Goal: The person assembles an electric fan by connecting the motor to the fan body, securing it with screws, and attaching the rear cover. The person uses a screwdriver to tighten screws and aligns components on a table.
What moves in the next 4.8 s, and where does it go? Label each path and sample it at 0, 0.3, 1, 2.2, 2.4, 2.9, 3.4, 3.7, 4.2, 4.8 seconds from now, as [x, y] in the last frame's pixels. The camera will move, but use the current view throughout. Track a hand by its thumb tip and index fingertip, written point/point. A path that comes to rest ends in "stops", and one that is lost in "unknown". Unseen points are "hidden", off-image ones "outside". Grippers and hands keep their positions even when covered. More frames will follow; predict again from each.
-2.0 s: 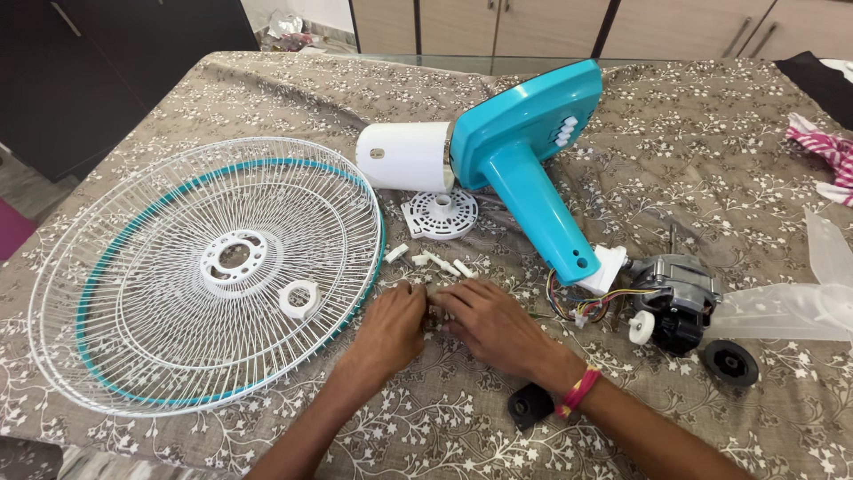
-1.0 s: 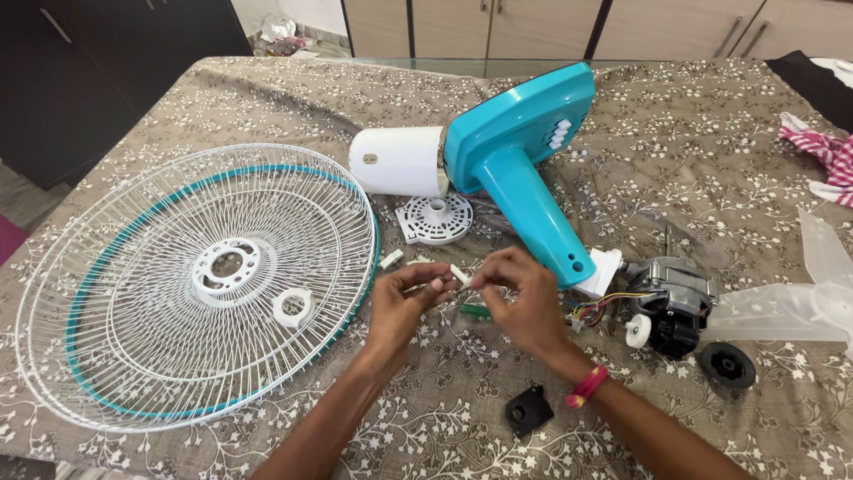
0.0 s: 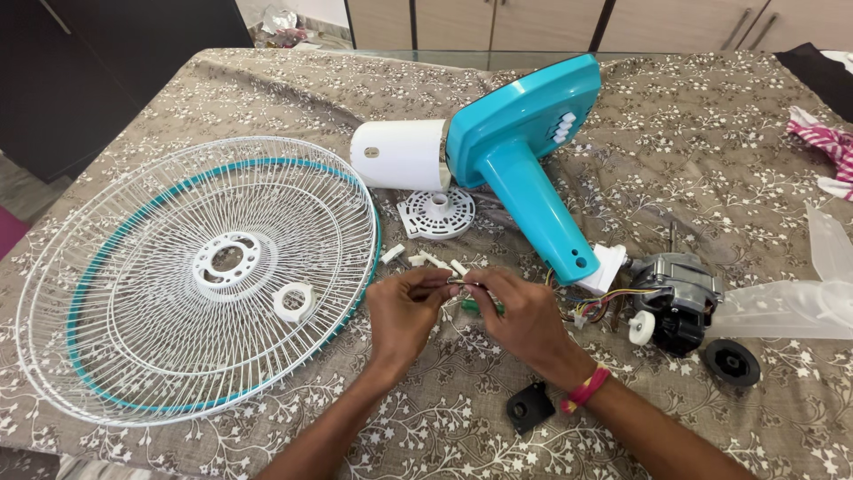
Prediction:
left hand: [449, 287]/[447, 274] [447, 285]/[453, 277] [466, 296]/[470, 278] [473, 302]/[460, 261] [458, 288]/[460, 258] [452, 295]/[457, 267] [454, 295]/[458, 271] [473, 302]/[460, 273] [469, 303]/[461, 279] [473, 298]/[467, 282]
right hand: [470, 289]/[470, 278] [470, 285]/[471, 276] [475, 271]/[478, 287] [484, 270]/[483, 289] [482, 272]/[488, 299] [483, 273]/[488, 303] [483, 274]/[485, 295] [481, 274]/[479, 290] stops

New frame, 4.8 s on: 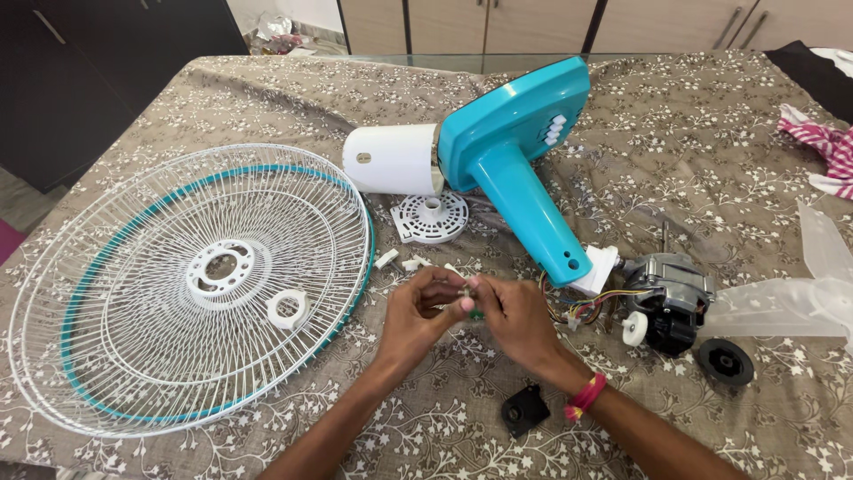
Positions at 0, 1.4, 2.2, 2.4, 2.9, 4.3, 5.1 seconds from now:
teal fan base with stand: [509, 148] [509, 148] [512, 142] [513, 141] [514, 141] [508, 136] [666, 134]
fan motor with white bracket: [665, 299] [667, 308] [666, 311] [663, 300] [670, 298] [649, 324] [650, 320]
small metal bolt: [465, 292] [413, 299] stops
left hand: [469, 302]/[463, 286] [527, 283]/[509, 269] [553, 247]/[545, 240] [551, 242]/[544, 234] [548, 243]/[544, 227] [548, 237]/[517, 224] [548, 250]/[541, 218]
right hand: [471, 279]/[474, 295] [593, 291]/[595, 237] [601, 290]/[616, 235] [607, 264]/[649, 224] [637, 245]/[657, 227] [648, 260]/[660, 264] [741, 194]/[712, 189]

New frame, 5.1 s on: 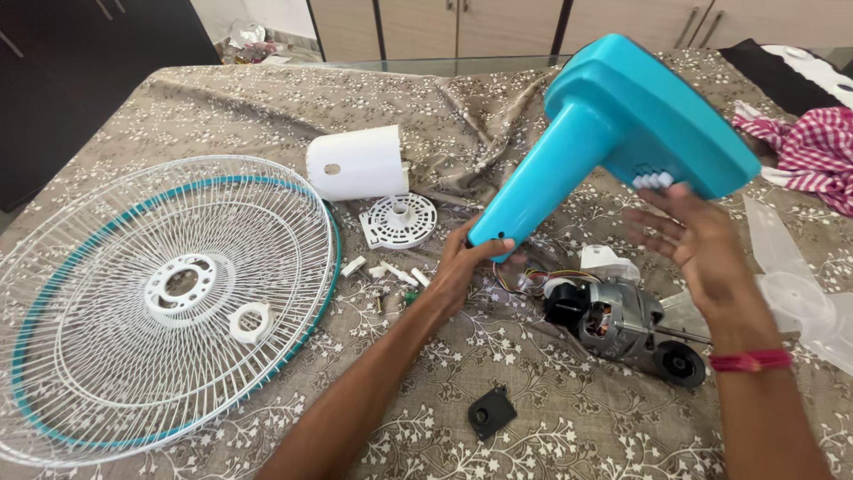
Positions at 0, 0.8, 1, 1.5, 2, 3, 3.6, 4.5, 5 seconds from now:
teal fan base with stand: [606, 133] [590, 151] [566, 160] [546, 234] [531, 278] [538, 300] [564, 274] [556, 229] [562, 227]
fan motor with white bracket: [604, 313] [604, 313] [604, 313] hidden hidden [582, 175] [581, 171] [582, 155] [582, 155]
left hand: [505, 250]/[502, 219] [439, 183]/[464, 202] [407, 177]/[449, 183] [418, 216]/[437, 217] [418, 280]/[422, 249] [448, 329]/[441, 278] [472, 317]/[463, 273] [473, 254]/[459, 218] [433, 286]/[437, 283]
right hand: [679, 189]/[658, 184] [701, 200]/[662, 176] [693, 222]/[635, 183] [596, 334]/[592, 289] [593, 350]/[603, 297] [599, 220]/[562, 168] [594, 218]/[578, 147] [662, 174]/[664, 163] [587, 236]/[585, 243]

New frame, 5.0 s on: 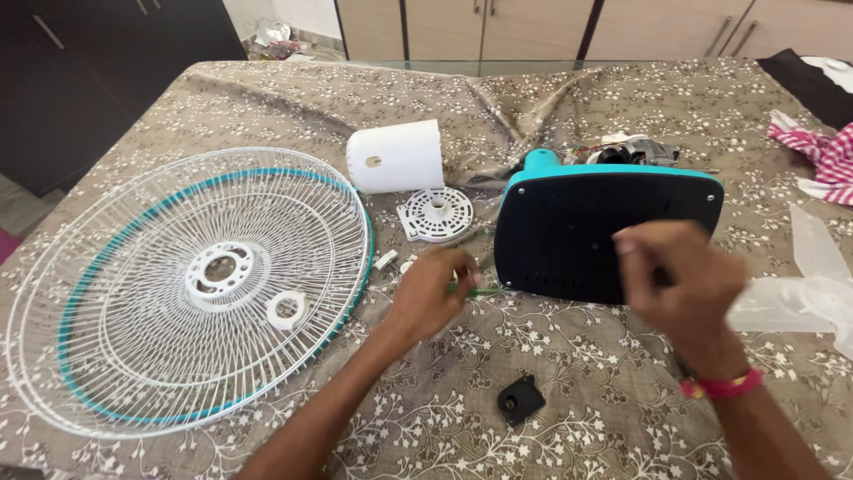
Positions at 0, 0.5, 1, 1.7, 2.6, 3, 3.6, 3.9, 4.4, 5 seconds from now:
teal fan base with stand: [602, 227] [602, 227] [602, 227] [611, 228] [629, 238] stops
green screwdriver: [473, 291] [480, 289] [495, 303] [550, 341] [601, 347] [593, 354] [589, 354] [592, 358] [588, 356] [575, 333]
left hand: [469, 280]/[472, 278] [462, 297]/[466, 275] [486, 309]/[480, 313] [509, 261]/[513, 257] [542, 305]/[539, 270] [538, 310]/[537, 284] stops
right hand: [633, 235]/[632, 241] [513, 325]/[504, 281] [508, 334]/[494, 296] [539, 328]/[534, 318] [582, 343]/[581, 324] [576, 356]/[580, 337] [574, 355]/[580, 335] [573, 358]/[578, 339] [576, 356]/[583, 355] [576, 361]/[576, 334]

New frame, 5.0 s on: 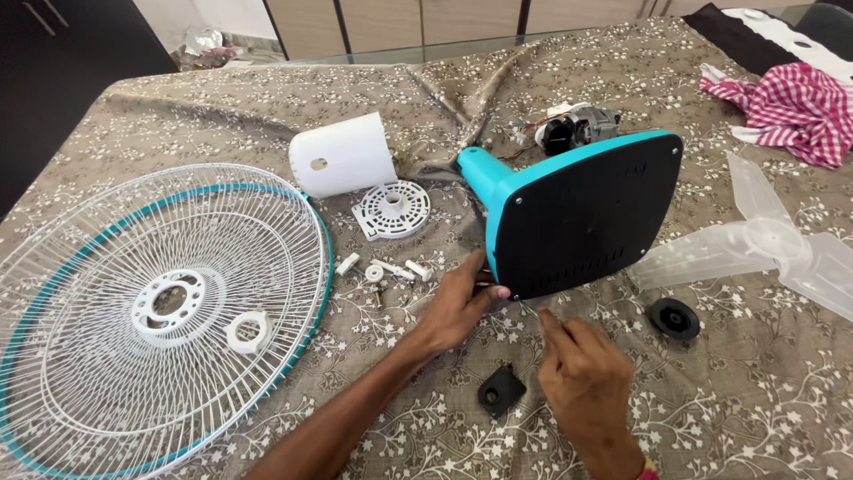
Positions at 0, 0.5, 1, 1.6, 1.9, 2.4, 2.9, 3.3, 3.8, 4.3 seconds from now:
teal fan base with stand: [577, 212] [559, 184] [552, 175] stops
green screwdriver: [536, 312] [512, 269] [515, 267] [524, 273] [526, 270] [530, 275] [522, 273] [530, 276] stops
left hand: [507, 289]/[500, 268] [490, 246]/[483, 229] [488, 240]/[482, 232] [491, 241]/[481, 234] [492, 241]/[481, 236] [489, 241]/[482, 235] [490, 240]/[482, 232] [492, 242]/[483, 237] [496, 247]/[486, 233] [498, 245]/[489, 234]
right hand: [547, 338]/[544, 312] [524, 289]/[517, 267] [519, 274]/[529, 273] [528, 280]/[529, 265] [529, 277]/[537, 274] [522, 283]/[535, 272] [531, 296]/[528, 282] [526, 280]/[537, 278] [532, 277]/[539, 268] [534, 278]/[541, 270]

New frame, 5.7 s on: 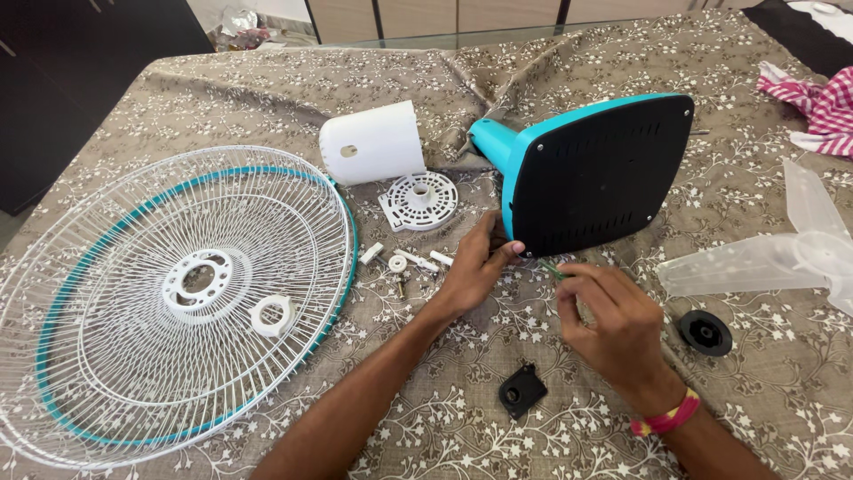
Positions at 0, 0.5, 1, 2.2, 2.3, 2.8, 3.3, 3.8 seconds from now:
green screwdriver: [558, 273] [560, 270] [570, 274] [564, 270] [562, 268] [560, 266] [579, 260] [572, 267]
left hand: [521, 241]/[515, 228] [522, 239]/[517, 225] [523, 241]/[516, 225] [526, 243]/[518, 225] [525, 243]/[517, 228] [523, 241]/[516, 225] [516, 250]/[501, 200] [522, 269]/[530, 257]
right hand: [564, 287]/[563, 284] [566, 277]/[569, 267] [565, 280]/[578, 263] [578, 284]/[572, 280] [576, 284]/[573, 275] [572, 280]/[575, 268] [594, 276]/[591, 257] [583, 281]/[580, 261]

